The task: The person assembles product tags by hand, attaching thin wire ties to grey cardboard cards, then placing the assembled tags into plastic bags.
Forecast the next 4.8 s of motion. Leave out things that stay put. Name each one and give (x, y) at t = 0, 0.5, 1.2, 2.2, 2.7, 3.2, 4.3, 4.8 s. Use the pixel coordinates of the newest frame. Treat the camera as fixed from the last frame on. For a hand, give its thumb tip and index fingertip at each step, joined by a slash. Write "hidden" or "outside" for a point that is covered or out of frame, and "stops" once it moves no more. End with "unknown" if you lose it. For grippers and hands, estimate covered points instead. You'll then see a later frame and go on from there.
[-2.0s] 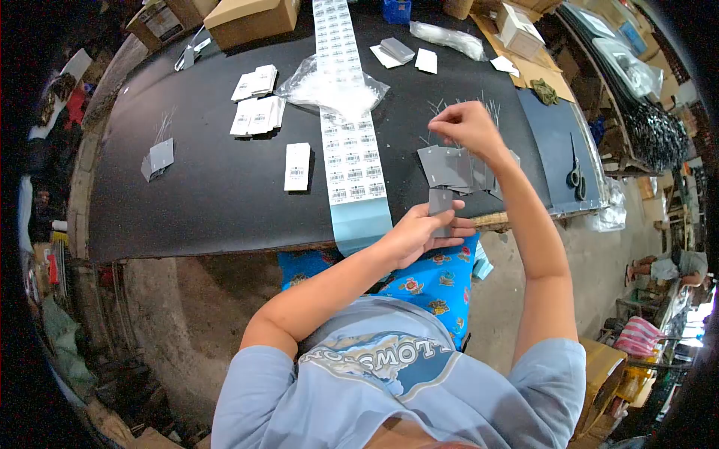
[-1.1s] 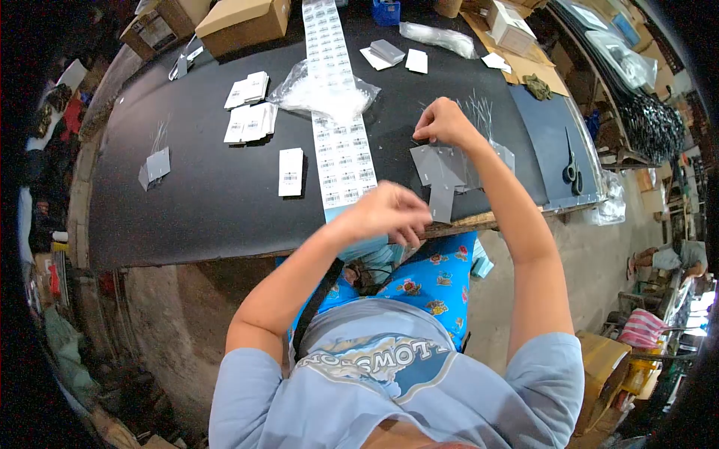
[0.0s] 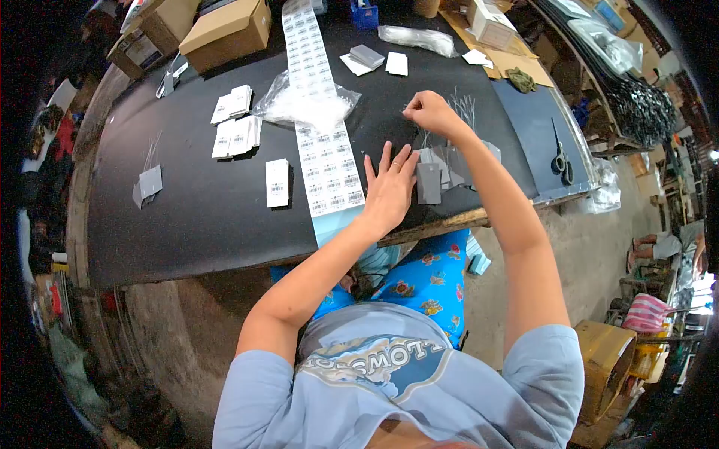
single grey tag with tie: (429, 183) (425, 161) (425, 161) hidden hidden hidden hidden hidden
large bunch of grey tags with ties: (453, 165) (453, 165) (453, 165) (439, 163) (436, 163) stops
left hand: (411, 179)/(414, 154) (404, 159)/(403, 140) (439, 126)/(415, 125) (442, 121)/(426, 108) (437, 120)/(431, 118) (432, 114)/(432, 114) (432, 110)/(427, 113) (421, 110)/(421, 111)
right hand: (405, 114)/(411, 113) (408, 92)/(420, 86) (448, 123)/(473, 120) (443, 114)/(451, 109) (440, 119)/(448, 120) (440, 115)/(450, 116) (435, 117)/(443, 118) (433, 118)/(443, 121)

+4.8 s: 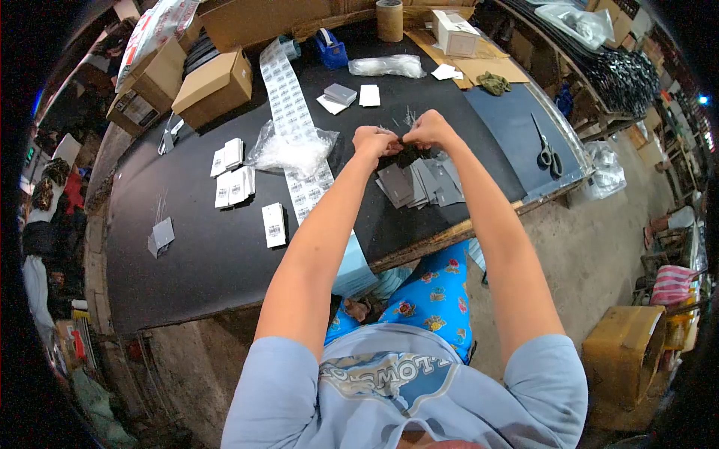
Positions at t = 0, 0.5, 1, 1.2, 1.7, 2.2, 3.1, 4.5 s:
left hand: (396, 136)/(396, 137) (403, 129)/(403, 130) (408, 123)/(410, 123) (414, 120)/(415, 120) (406, 112)/(407, 108) (407, 145)/(405, 135) (398, 143)/(400, 137) (383, 136)/(382, 132)
right hand: (408, 141)/(419, 142) (409, 139)/(412, 139) (414, 134)/(411, 132) (416, 135)/(413, 133) (411, 136)/(411, 137) (411, 136)/(411, 135) (414, 138)/(414, 138) (396, 145)/(400, 141)

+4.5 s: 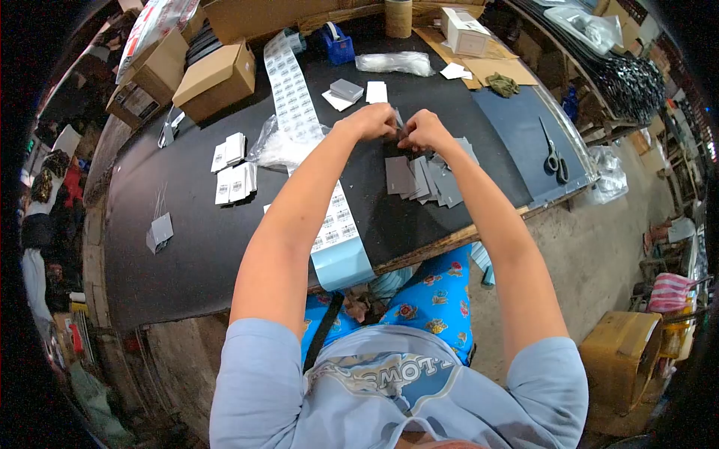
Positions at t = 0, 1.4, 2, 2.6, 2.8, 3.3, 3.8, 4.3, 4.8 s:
large bunch of grey tags with ties: (427, 175) (431, 173) (434, 173) (428, 151) (410, 137) (418, 144) (416, 135) (416, 146) (426, 151)
left hand: (390, 135)/(389, 131) (415, 148)/(404, 146) (402, 126)/(401, 123) (421, 113)/(432, 89) (423, 114)/(437, 94) (431, 110)/(435, 112) (432, 98)/(434, 101) (438, 97)/(439, 102) (446, 102)/(447, 106)
right hand: (403, 145)/(408, 141) (412, 138)/(417, 138) (419, 133)/(418, 131) (426, 110)/(424, 110) (426, 102)/(422, 101) (431, 97)/(423, 81) (440, 75)/(439, 77) (457, 46)/(456, 21) (451, 61)/(448, 57)

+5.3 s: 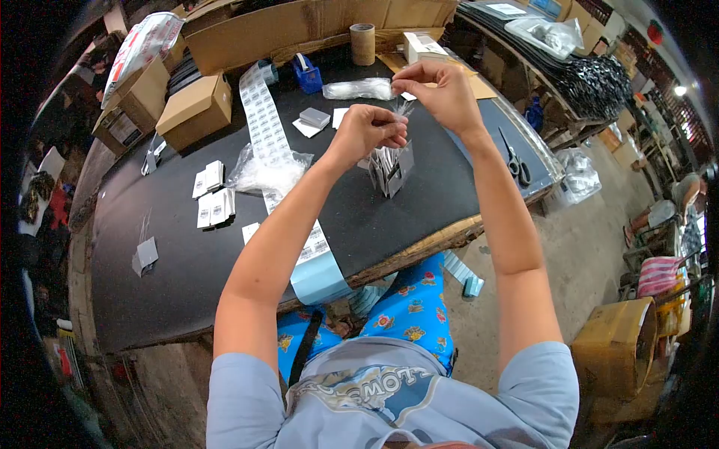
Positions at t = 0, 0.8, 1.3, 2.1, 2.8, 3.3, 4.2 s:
large bunch of grey tags with ties: (389, 166) (390, 169) (390, 162) (392, 167) (321, 205) (405, 183) (413, 193)
left hand: (404, 125)/(406, 125) (408, 129)/(408, 132) (405, 115)/(408, 112) (416, 129)/(416, 113) (306, 123)/(316, 105) (154, 225)/(135, 233) (154, 230)/(142, 230)
right hand: (401, 85)/(398, 78) (400, 100)/(395, 93) (410, 137)/(410, 102) (388, 155)/(386, 148) (317, 133)/(303, 142) (410, 125)/(401, 139) (434, 142)/(427, 155)

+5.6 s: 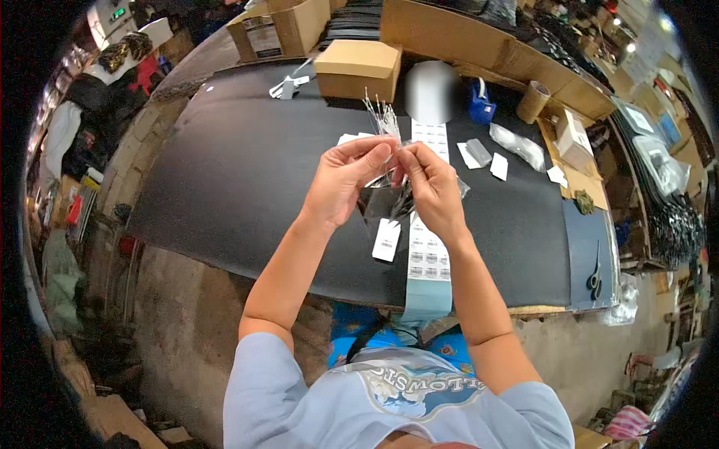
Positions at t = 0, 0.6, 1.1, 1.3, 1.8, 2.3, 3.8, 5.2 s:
large bunch of grey tags with ties: (393, 195) (456, 220) (498, 238) (504, 244) (531, 236) (526, 244) (524, 260) (536, 258)
small bunch of grey tags with ties: (380, 202) (437, 217) hidden hidden hidden hidden hidden hidden
left hand: (380, 147)/(391, 143) (467, 166)/(469, 176) (517, 205)/(518, 200) (522, 215)/(521, 211) (551, 211)/(551, 206) (559, 220)/(558, 216) (554, 224)/(555, 226) (564, 230)/(561, 230)
right hand: (403, 153)/(395, 165) (463, 189)/(459, 189) (531, 202)/(528, 199) (533, 206)/(531, 200) (537, 226)/(544, 199) (519, 231)/(527, 217) (549, 229)/(536, 225) (597, 219)/(606, 198)

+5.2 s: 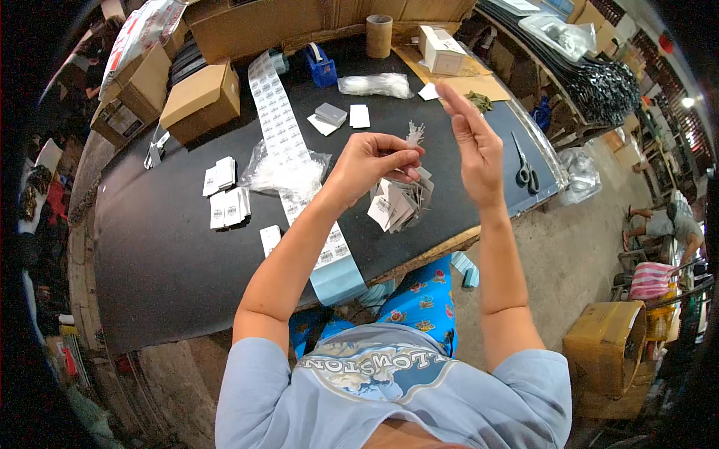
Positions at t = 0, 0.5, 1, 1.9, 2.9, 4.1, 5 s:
large bunch of grey tags with ties: (400, 199) (398, 201) (396, 200) (401, 199) (402, 216) (168, 246) (165, 255)
left hand: (415, 152)/(419, 152) (418, 155)/(420, 157) (422, 157)/(424, 159) (424, 158)/(424, 161) (427, 171)/(430, 142) (145, 237)/(145, 238) (133, 256)/(140, 265)
right hand: (449, 120)/(446, 90) (442, 150)/(412, 113) (449, 149)/(417, 120) (449, 146)/(439, 120) (426, 162)/(422, 160) (331, 58)/(336, 57) (323, 58)/(323, 63)

